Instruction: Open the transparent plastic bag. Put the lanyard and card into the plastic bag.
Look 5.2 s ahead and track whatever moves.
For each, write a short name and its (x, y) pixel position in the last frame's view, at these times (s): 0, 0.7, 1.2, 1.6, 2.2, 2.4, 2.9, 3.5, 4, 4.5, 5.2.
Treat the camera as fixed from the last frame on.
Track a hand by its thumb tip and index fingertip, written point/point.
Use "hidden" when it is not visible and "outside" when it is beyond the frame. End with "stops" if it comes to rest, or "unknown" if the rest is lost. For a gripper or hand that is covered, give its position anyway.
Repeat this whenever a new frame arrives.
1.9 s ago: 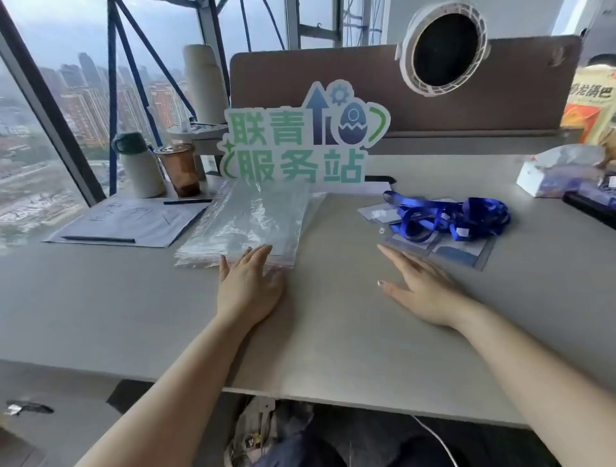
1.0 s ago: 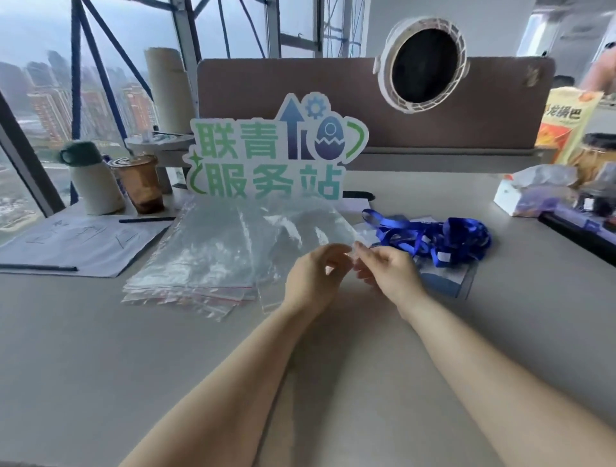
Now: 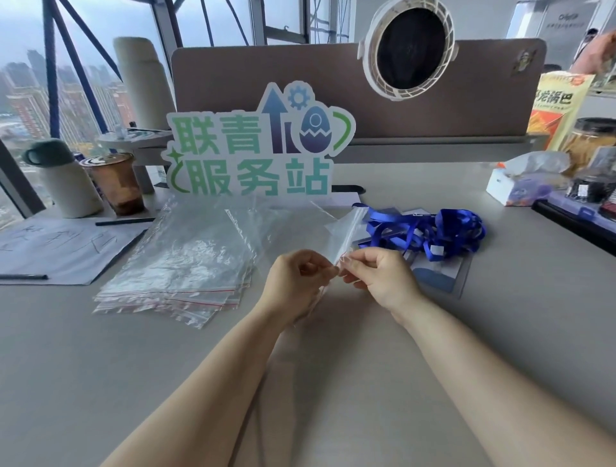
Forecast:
transparent zip bag: (303, 241) (314, 227) (319, 225) (302, 218) (308, 216) (326, 220) stops
card holder with blue lanyard: hidden hidden hidden hidden (367, 240) (380, 253) (390, 257) (381, 252) (371, 241) (382, 250) (379, 239)
left hand: (337, 269)/(331, 272) (270, 234)/(270, 239) (263, 218)/(268, 219) (268, 216)/(268, 215) (337, 243)/(337, 239) (368, 275)/(367, 257) (384, 269)/(380, 273) (355, 238)/(361, 223) (350, 226)/(343, 225) (354, 242)/(374, 237) (368, 229)/(347, 220)
right hand: (343, 257)/(339, 261) (378, 254)/(379, 259) (372, 251)/(373, 256) (363, 243)/(352, 228) (376, 252)/(364, 248) (399, 258)/(386, 253) (456, 251)/(454, 241) (465, 260)/(439, 244) (451, 260)/(447, 255) (416, 235)/(399, 226) (424, 230)/(419, 219)

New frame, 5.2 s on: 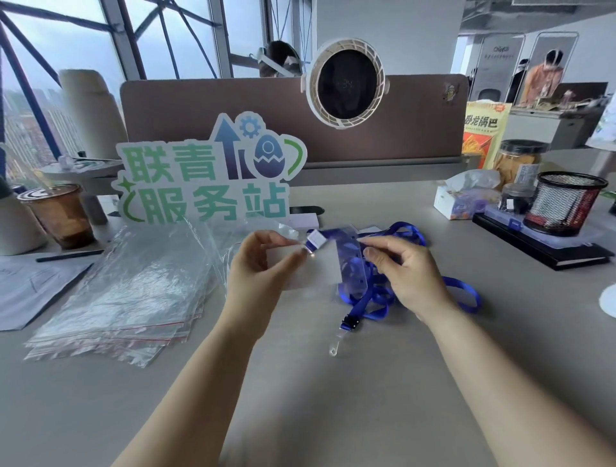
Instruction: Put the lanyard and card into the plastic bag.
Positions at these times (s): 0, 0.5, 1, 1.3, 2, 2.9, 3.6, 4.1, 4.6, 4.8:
transparent zip bag: (236, 250) (236, 250) (236, 250) (236, 250) (236, 250) (234, 255) (258, 266) (277, 252) (253, 194) (247, 164)
card holder with blue lanyard: (320, 262) (313, 275) (312, 265) (288, 260) (323, 288) (300, 277) (286, 277) (280, 266) (267, 234) (260, 244)
left hand: (307, 253)/(287, 246) (305, 266)/(297, 256) (301, 257)/(280, 246) (277, 250)/(262, 241) (319, 274)/(307, 244) (265, 295)/(274, 245) (256, 285)/(269, 278) (245, 261)/(248, 262) (200, 161)/(206, 163) (183, 97)/(192, 99)
right hand: (364, 250)/(358, 240) (332, 268)/(339, 264) (350, 256)/(344, 268) (325, 293)/(327, 297) (334, 271)/(332, 261) (313, 258)/(318, 264) (335, 270)/(321, 267) (348, 251)/(346, 250) (334, 154)/(328, 158) (333, 94)/(326, 94)

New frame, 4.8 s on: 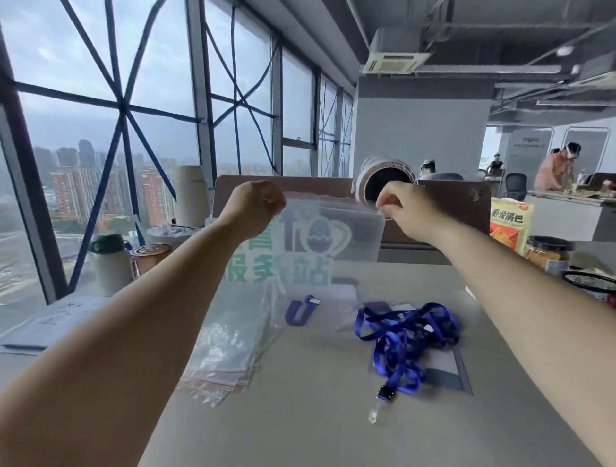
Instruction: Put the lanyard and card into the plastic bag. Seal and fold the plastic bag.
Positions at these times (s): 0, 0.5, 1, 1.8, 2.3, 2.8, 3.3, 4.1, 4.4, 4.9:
transparent zip bag: (329, 262) (332, 272) (326, 316) (321, 385) (321, 370) (326, 362) (325, 361) (322, 365) (317, 380) (310, 417)
card holder with blue lanyard: (320, 312) (314, 333) (313, 332) (311, 330) (318, 324) (313, 325) stops
left hand: (280, 205)/(285, 206) (289, 205)/(293, 205) (276, 316)/(281, 314) (311, 386)/(311, 366) (314, 337)/(314, 313) (316, 328)/(311, 311) (316, 320)/(316, 303) (315, 362)/(318, 339) (309, 417)/(315, 379) (298, 446)/(309, 416)
right hand: (382, 208)/(377, 208) (387, 202)/(381, 203) (387, 312)/(382, 316) (339, 374)/(348, 357) (329, 337)/(335, 312) (327, 330)/(335, 310) (327, 316)/(328, 300) (343, 351)/(334, 334) (351, 400)/(340, 372) (331, 439)/(313, 413)

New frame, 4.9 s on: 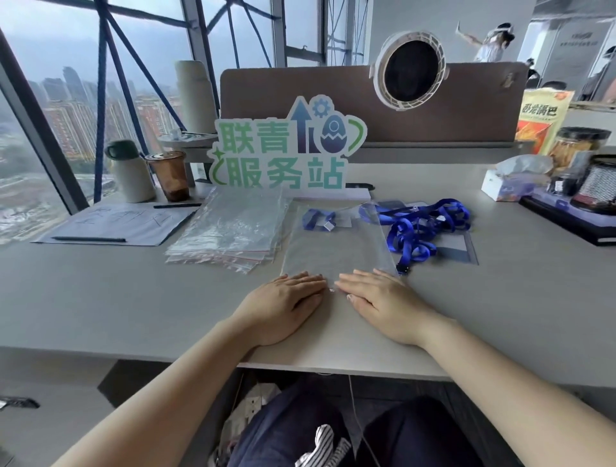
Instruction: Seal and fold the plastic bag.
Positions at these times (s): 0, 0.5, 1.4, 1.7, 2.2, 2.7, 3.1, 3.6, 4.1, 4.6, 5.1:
transparent zip bag: (335, 248) (334, 247) (337, 249) (339, 249) (335, 251) (341, 263) (343, 265) (340, 265) (336, 251) (338, 259) (338, 256)
card holder with blue lanyard: (325, 221) (325, 221) (325, 221) (325, 221) (325, 221) (328, 240) (324, 247) (325, 244) (323, 253) (322, 259) (311, 260)
left hand: (321, 295)/(329, 278) (320, 297)/(333, 279) (289, 288)/(294, 281) (285, 287)/(288, 281) (288, 296)/(283, 288) (284, 272)/(285, 270) (299, 258)/(290, 244) (307, 296)/(303, 256) (293, 245)/(288, 253) (302, 247)/(286, 229) (293, 227)/(292, 227)
right hand: (349, 291)/(332, 275) (352, 294)/(331, 279) (399, 294)/(386, 283) (400, 295)/(390, 286) (396, 296)/(398, 307) (404, 254)/(403, 261) (386, 254)/(394, 259) (380, 299)/(372, 272) (378, 244)/(377, 241) (366, 246)/(376, 220) (372, 229)/(372, 229)

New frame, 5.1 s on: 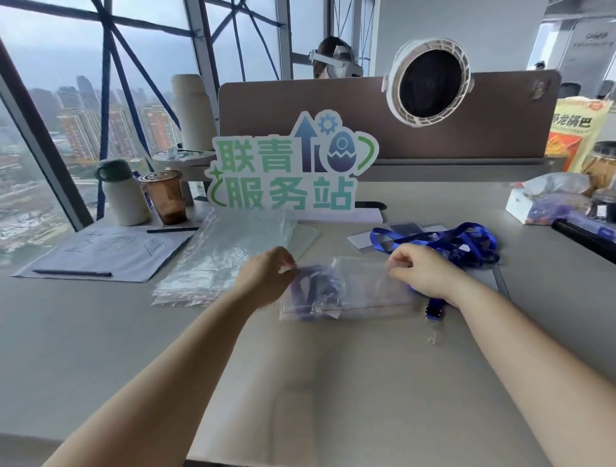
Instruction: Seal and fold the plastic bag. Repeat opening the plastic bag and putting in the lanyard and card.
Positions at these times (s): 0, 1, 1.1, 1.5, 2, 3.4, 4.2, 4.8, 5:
transparent zip bag: (346, 289) (146, 336) (146, 330) (140, 329) (126, 331) stops
card holder with blue lanyard: (316, 292) (104, 342) (105, 335) stops
transparent zip bag: (236, 255) (236, 255) (236, 255) (233, 256) (258, 251) (366, 256) (362, 267) stops
left hand: (295, 265)/(294, 264) (132, 352)/(134, 317) (132, 351)/(132, 314) (114, 338)/(120, 292) (240, 292)/(238, 263) (412, 295)/(406, 279) (396, 287)/(400, 294) stops
right hand: (387, 268)/(387, 268) (174, 305)/(192, 293) (203, 287)/(211, 277) (232, 291)/(229, 294) (320, 254)/(321, 258) (408, 277)/(403, 273) (401, 277)/(400, 283) (401, 280)/(402, 290) (400, 279)/(403, 292)

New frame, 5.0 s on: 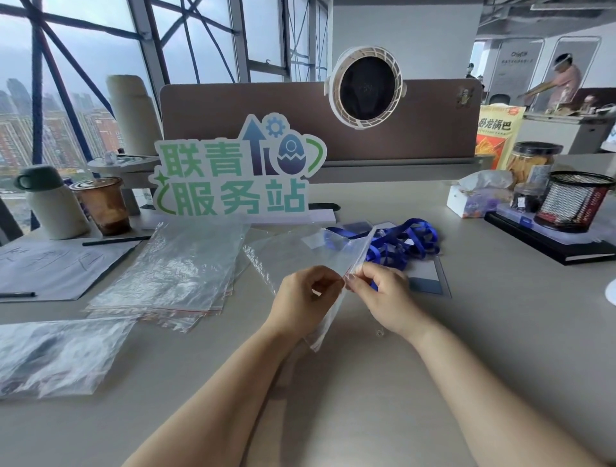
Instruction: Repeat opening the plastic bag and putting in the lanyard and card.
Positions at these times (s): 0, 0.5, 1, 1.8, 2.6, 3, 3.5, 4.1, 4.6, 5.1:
transparent zip bag: (310, 268) (312, 259) (304, 248) (302, 257) stops
card holder with blue lanyard: hidden hidden (397, 273) (420, 284) (355, 305) (339, 321) (330, 328) (328, 315) (317, 299) (327, 269)
left hand: (339, 284)/(344, 287) (257, 256)/(266, 255) (261, 236)/(268, 222) (396, 307)/(387, 288) (355, 329)/(327, 321) (334, 345)/(311, 302) (327, 339)/(312, 292) (333, 306)/(318, 280) (313, 285)/(306, 280) (309, 252)/(296, 244)
right hand: (345, 274)/(351, 286) (376, 271)/(382, 282) (394, 282)/(369, 275) (477, 289)/(475, 297) (389, 287)/(389, 291) (371, 306)/(373, 310) (351, 298)/(351, 301) (345, 288)/(347, 292) (359, 262)/(354, 267) (351, 299)/(345, 298)

